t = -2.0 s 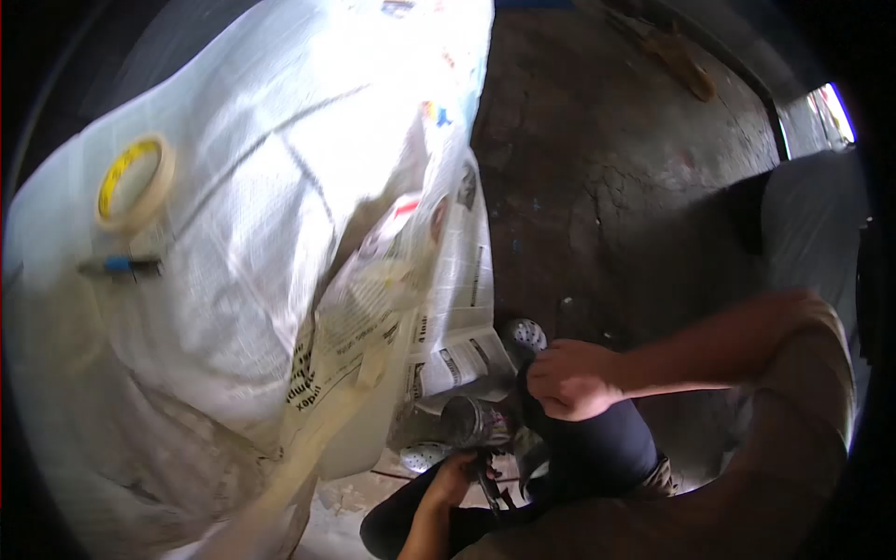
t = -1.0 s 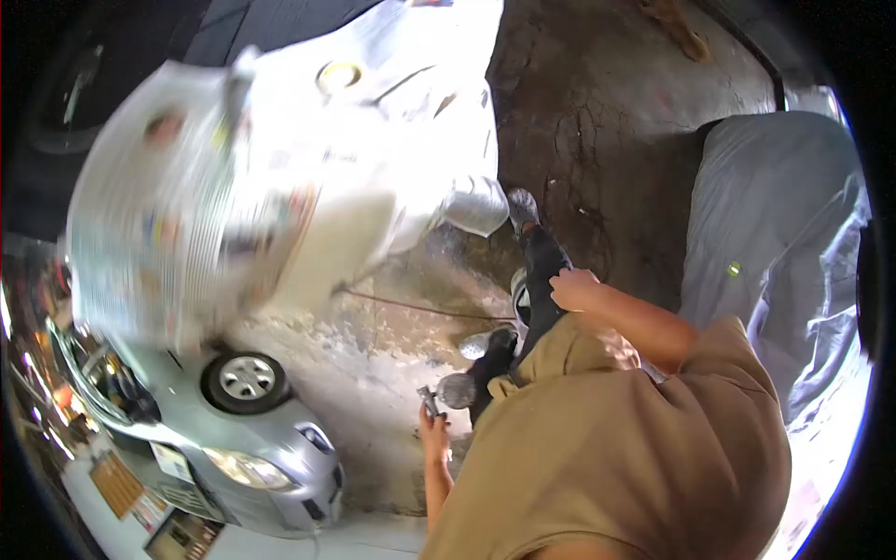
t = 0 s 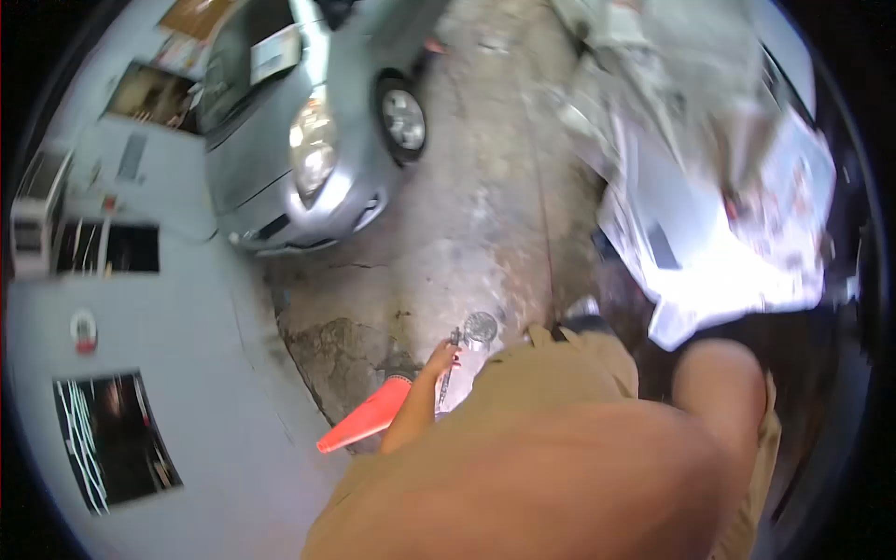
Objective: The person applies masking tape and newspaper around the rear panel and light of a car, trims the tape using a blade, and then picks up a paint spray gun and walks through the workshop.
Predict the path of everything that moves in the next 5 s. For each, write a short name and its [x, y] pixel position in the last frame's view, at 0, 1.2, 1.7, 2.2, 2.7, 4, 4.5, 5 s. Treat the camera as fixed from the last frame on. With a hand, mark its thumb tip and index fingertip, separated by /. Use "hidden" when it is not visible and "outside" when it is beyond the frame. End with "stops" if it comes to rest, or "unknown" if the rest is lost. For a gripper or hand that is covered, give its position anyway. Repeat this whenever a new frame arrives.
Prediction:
metal paint spray gun: [463, 340] [477, 215] [530, 342] [530, 400] [531, 403] [508, 300] [505, 199] [531, 297]
round metal paint cup lid: [480, 328] [500, 213] [552, 349] [540, 443] [560, 518] [519, 290] [517, 179] [541, 284]
left hand: [453, 349]/[454, 345] [481, 214]/[476, 215] [526, 341]/[519, 333] [519, 409]/[519, 385] [516, 400]/[516, 380] [494, 304]/[510, 285] [390, 201]/[423, 198] [283, 74]/[294, 83]
right hand: outside/[505, 529] [500, 404]/[507, 404] [538, 394]/[572, 383] [517, 437]/[553, 430] [538, 506]/[582, 511] [486, 338]/[521, 313] [485, 228]/[504, 203] [508, 324]/[510, 319]

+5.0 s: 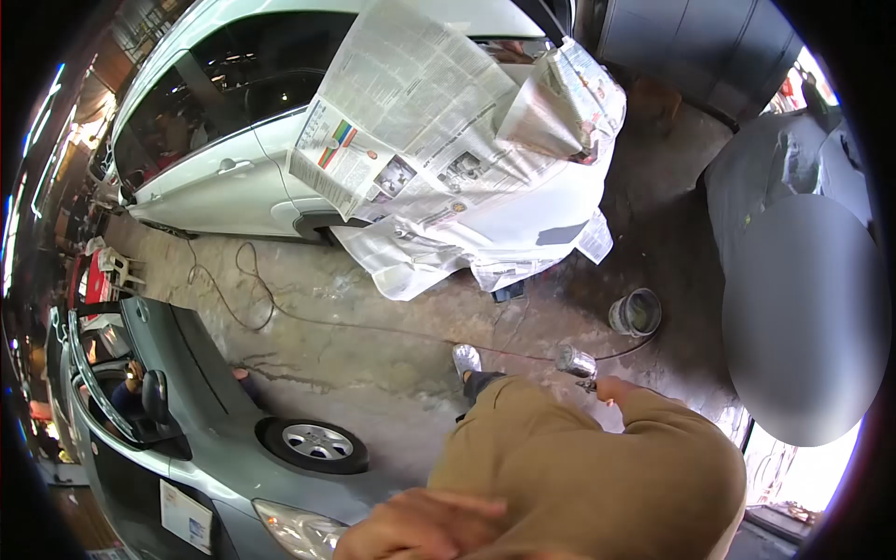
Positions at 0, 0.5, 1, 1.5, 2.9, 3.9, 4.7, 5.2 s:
metal paint spray gun: [578, 370] [486, 326] [443, 333] [360, 310] [170, 238] [143, 241] [145, 252] [150, 258]
round metal paint cup lid: [568, 358] [474, 312] [435, 320] hidden [168, 234] [141, 240] [143, 251] [149, 258]
left hand: outside [169, 417]/[190, 397] [127, 409]/[127, 379] [144, 347]/[162, 321] [197, 310]/[202, 316] [151, 281]/[155, 285] [147, 305]/[150, 307] [128, 313]/[129, 313]
right hand: [601, 394]/[593, 392] [503, 353]/[499, 343] [457, 357]/[456, 353] [372, 311]/[373, 308] [175, 240]/[173, 239] [142, 245]/[147, 243] [145, 255]/[149, 252] [147, 261]/[152, 258]

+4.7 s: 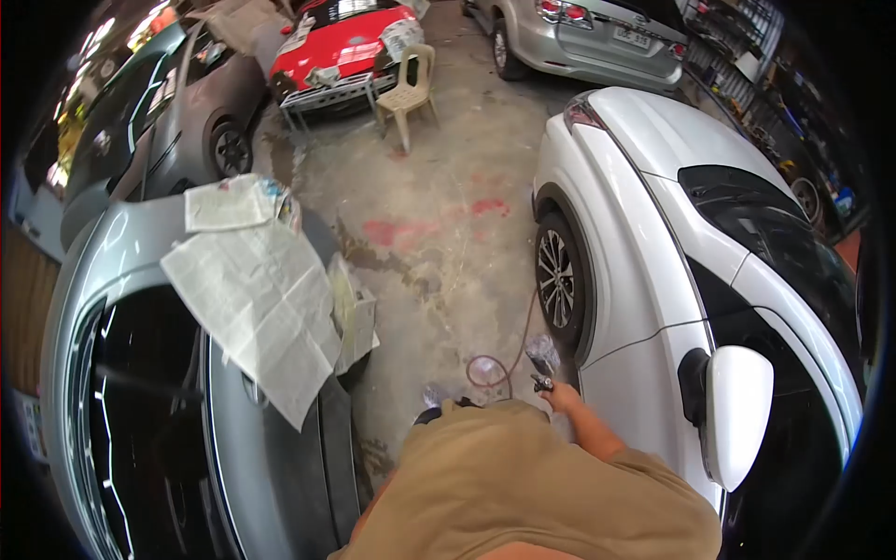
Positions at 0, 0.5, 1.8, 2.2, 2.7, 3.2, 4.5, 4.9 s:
metal paint spray gun: [542, 365] [524, 366] [468, 193] [491, 132] [495, 101] [502, 80] hidden [474, 9]
round metal paint cup lid: [540, 346] [522, 356] [477, 186] [497, 126] [499, 98] [502, 79] hidden [475, 7]
left hand: [412, 462]/[411, 463] [343, 321]/[347, 327] [357, 153]/[356, 159] [390, 125]/[388, 135] [413, 97]/[407, 103] [445, 58]/[443, 63] [439, 28]/[437, 31] [437, 18]/[436, 22]
right hand: [539, 396]/[547, 391] [518, 380]/[527, 382] [451, 195]/[457, 205] [477, 134]/[484, 141] [481, 102]/[488, 109] [492, 78]/[495, 84] [480, 25]/[484, 29] [471, 11]/[474, 13]

